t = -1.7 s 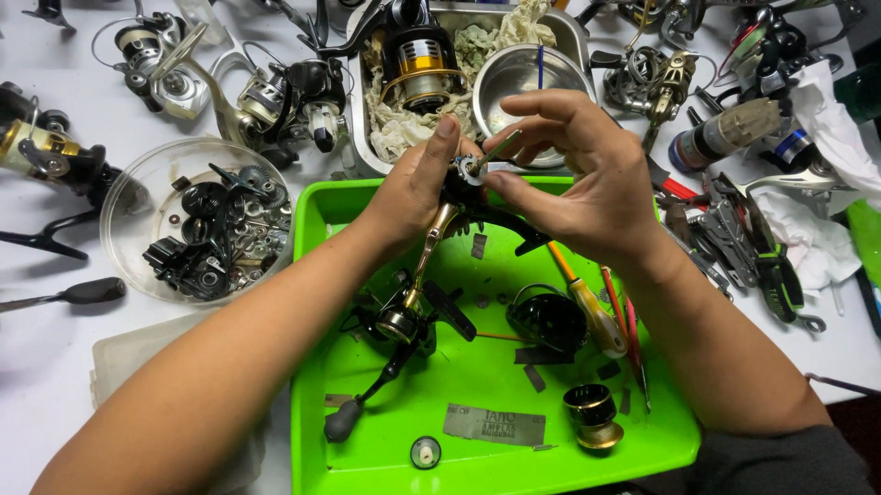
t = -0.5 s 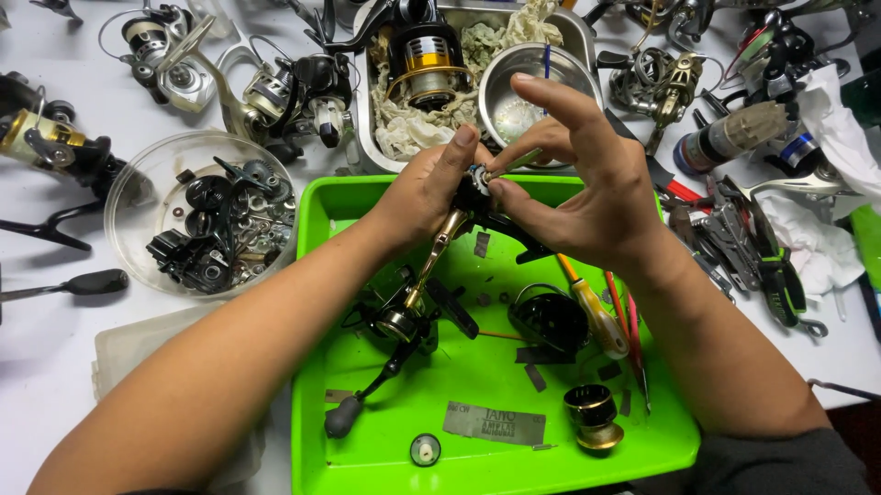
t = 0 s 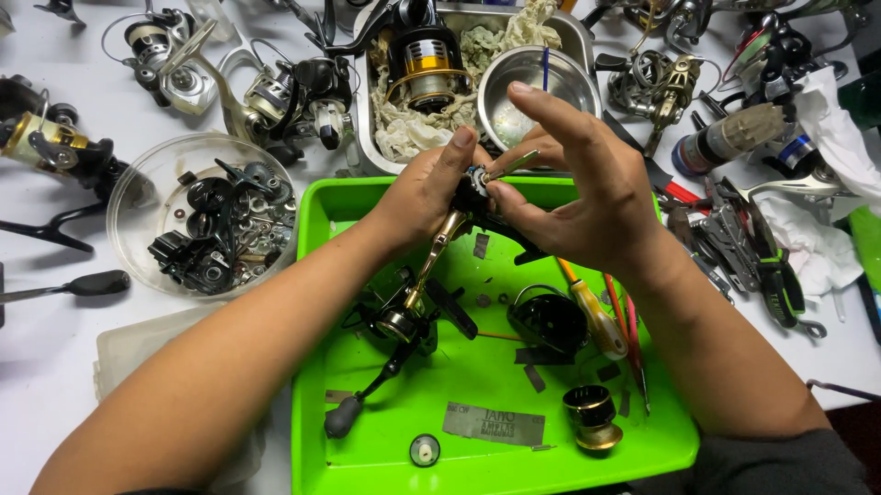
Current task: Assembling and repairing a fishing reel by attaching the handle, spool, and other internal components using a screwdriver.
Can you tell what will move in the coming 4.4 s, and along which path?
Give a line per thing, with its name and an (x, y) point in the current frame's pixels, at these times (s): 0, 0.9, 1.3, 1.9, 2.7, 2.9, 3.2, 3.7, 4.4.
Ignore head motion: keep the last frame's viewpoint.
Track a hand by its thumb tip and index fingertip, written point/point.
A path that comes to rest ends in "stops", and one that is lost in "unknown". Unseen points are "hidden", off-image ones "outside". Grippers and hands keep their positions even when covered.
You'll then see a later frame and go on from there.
black reel body with gold handle: (465, 203) (422, 109) (398, 141) (499, 237) (510, 249) (500, 234) (500, 232) (491, 222) (483, 233)
black rotor with bail wire: (549, 323) (569, 331) (768, 268) (684, 214) (627, 213) (615, 194) (613, 186) (562, 212) (554, 237)
left hand: (469, 132)/(498, 193) (381, 42)/(438, 86) (460, 156)/(433, 126) (524, 257)/(526, 223) (558, 259)/(537, 249) (547, 240)/(526, 234) (551, 238)/(529, 236) (543, 219)/(533, 218) (493, 247)/(513, 141)
right hand: (490, 182)/(526, 93) (572, 362)/(564, 293) (675, 288)/(723, 198) (640, 202)/(658, 164) (598, 204)/(611, 173) (581, 185)/(614, 147) (598, 165)/(614, 131) (564, 203)/(538, 187) (562, 264)/(559, 80)

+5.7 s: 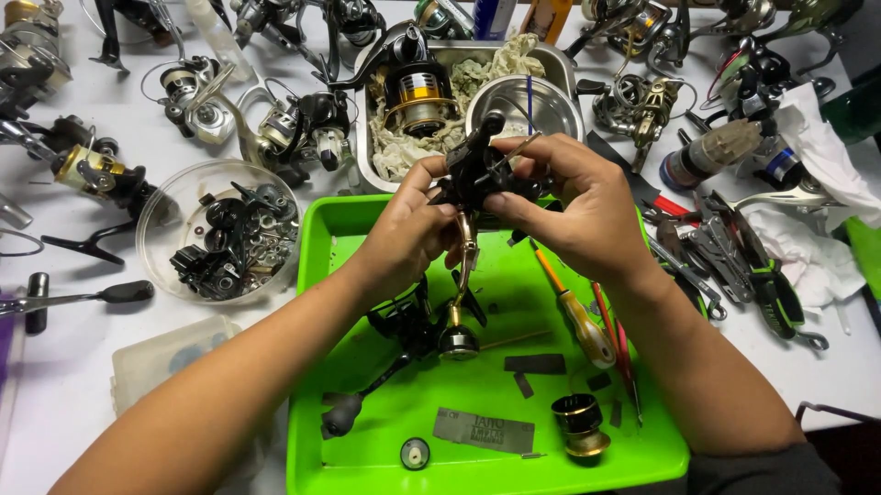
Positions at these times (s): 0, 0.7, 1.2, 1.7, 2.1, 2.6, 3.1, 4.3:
black reel body with gold handle: (457, 197) (451, 207) (442, 205) (422, 187) (431, 200) (448, 218) (455, 213) (448, 210)
black rotor with bail wire: (490, 172) (492, 190) (477, 177) (455, 150) (468, 176) (488, 209) (493, 207) (486, 194)
left hand: (457, 209)/(462, 176) (438, 192)/(449, 188) (416, 172)/(438, 170) (398, 158)/(425, 166) (415, 174)/(442, 188) (443, 178)/(450, 203) (447, 193)/(453, 190) (440, 186)/(450, 181)
right hand: (494, 200)/(499, 144) (492, 223)/(508, 162) (508, 188)/(514, 165) (572, 125)/(579, 135) (516, 196)/(528, 143) (509, 219)/(491, 185) (497, 229)/(499, 177) (502, 278)/(515, 131)

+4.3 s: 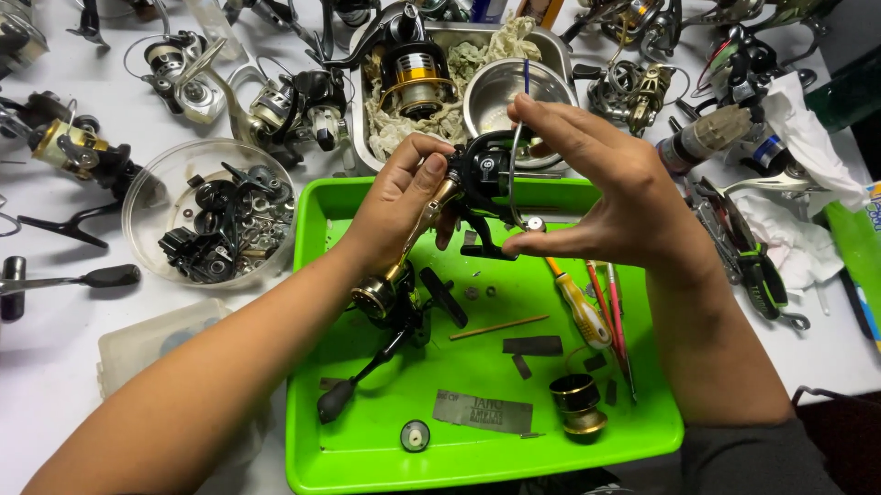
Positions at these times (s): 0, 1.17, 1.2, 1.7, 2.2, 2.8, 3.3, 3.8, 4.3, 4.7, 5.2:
black reel body with gold handle: (449, 188) (451, 183) (451, 184) (423, 172) (413, 162) (412, 162) (414, 165) (433, 182) (436, 179) (440, 175) (443, 168)
black rotor with bail wire: (489, 170) (499, 178) (498, 176) (447, 136) (432, 124) (432, 123) (438, 128) (459, 158) (470, 163) (484, 170) (488, 162)
small rotor nut: (490, 290) (490, 290) (490, 290) (490, 290) (490, 290) (490, 290) (517, 257) (533, 153) (528, 148) (508, 162) hidden
left hand: (441, 164)/(451, 160) (452, 174)/(456, 161) (452, 173)/(455, 160) (407, 141)/(419, 142) (389, 135)/(404, 132) (389, 136)/(403, 130) (395, 137)/(408, 139) (420, 152)/(425, 153) (426, 156)/(429, 154) (439, 167)/(443, 154) (442, 164)/(457, 143)
right hand: (505, 255)/(523, 102) (497, 251)/(536, 110) (497, 251)/(537, 108) (592, 177)/(597, 181) (490, 293)/(492, 285) (509, 292)/(500, 277) (519, 265)/(519, 252) (530, 156)/(542, 146) (526, 158)/(536, 148) (507, 172)/(517, 161) (503, 170)/(510, 158)

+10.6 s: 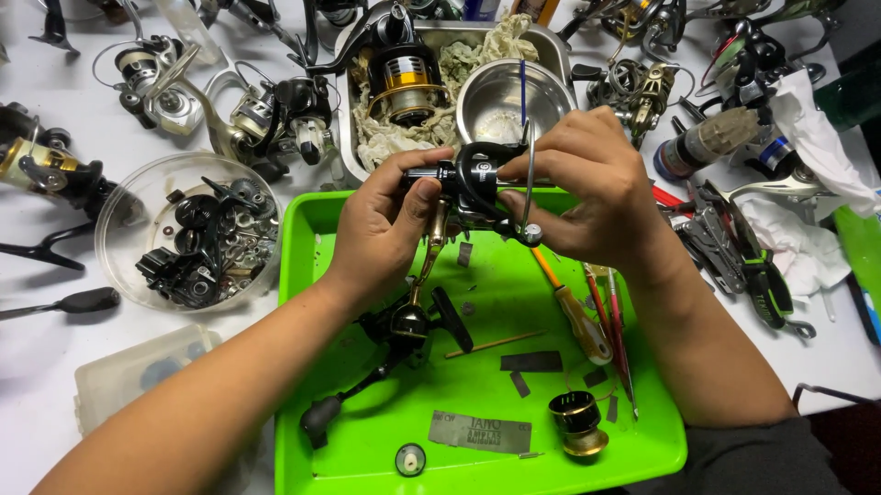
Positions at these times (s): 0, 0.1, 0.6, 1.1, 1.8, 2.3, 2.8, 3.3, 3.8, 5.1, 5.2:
black reel body with gold handle: (435, 184) (435, 183) (435, 186) (437, 188) (406, 177) (361, 155) (316, 146) (327, 150) (337, 157) (423, 199) (423, 195)
black rotor with bail wire: (482, 176) (482, 175) (474, 170) (478, 168) (422, 137) (370, 116) (311, 101) (325, 106) (330, 125) (414, 162) (414, 160)
left hand: (433, 185)/(446, 157) (434, 185)/(448, 156) (429, 170)/(453, 172) (427, 179)/(448, 164) (382, 151)/(424, 149) (335, 135)/(382, 128) (279, 133)/(336, 126) (289, 139)/(359, 133) (296, 139)/(363, 133) (433, 203)/(412, 126) (433, 203)/(411, 125)
right hand: (498, 190)/(511, 177) (495, 191)/(513, 178) (489, 169)/(502, 167) (488, 178)/(504, 169) (704, 108)/(714, 78) (745, 228)/(747, 210) (434, 165)/(425, 148) (402, 162)/(413, 160) unknown

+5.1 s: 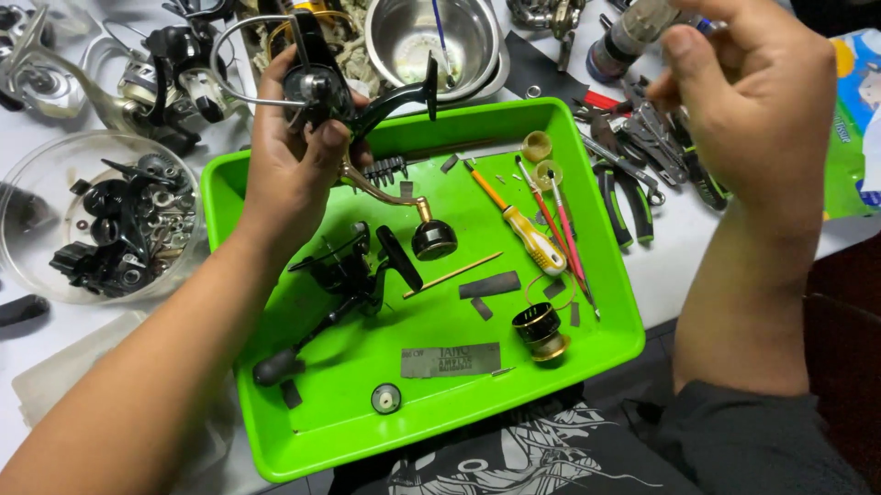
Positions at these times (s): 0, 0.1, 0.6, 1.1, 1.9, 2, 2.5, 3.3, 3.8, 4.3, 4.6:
black reel body with gold handle: (335, 131) (334, 127) (342, 133) (342, 137) (353, 142) (354, 140) (366, 149) (356, 151) (371, 199) (373, 192) (373, 190)
black rotor with bail wire: (314, 91) (314, 88) (323, 101) (330, 106) (343, 122) (346, 121) (363, 134) (356, 136) (387, 177) stops
small rotor nut: hidden hidden (325, 100) (331, 108) (346, 119) (350, 118) (381, 128) (370, 133) (401, 173) stops
silver ring wrench: (619, 165) (619, 165) (596, 142) (597, 115) (614, 70) (593, 75) (433, 138) (411, 153) (442, 161) stops
left hand: (339, 129)/(308, 54) (339, 128)/(307, 53) (368, 148)/(308, 48) (374, 160)/(319, 67) (392, 171)/(330, 68) (401, 176)/(334, 68) (412, 189)/(349, 75) (412, 185)/(339, 71) (426, 236)/(400, 116) (427, 232)/(398, 110) (420, 226)/(394, 110)
right hand: (666, 33)/(659, 34) (719, 66)/(709, 44) (594, 154)/(598, 139) (606, 135)/(609, 124) (631, 109)/(612, 109) (624, 115)/(605, 89) (507, 162)/(468, 127) (483, 182)/(441, 138) (500, 140)/(458, 124) (500, 133)/(465, 105) (492, 138)/(468, 107)

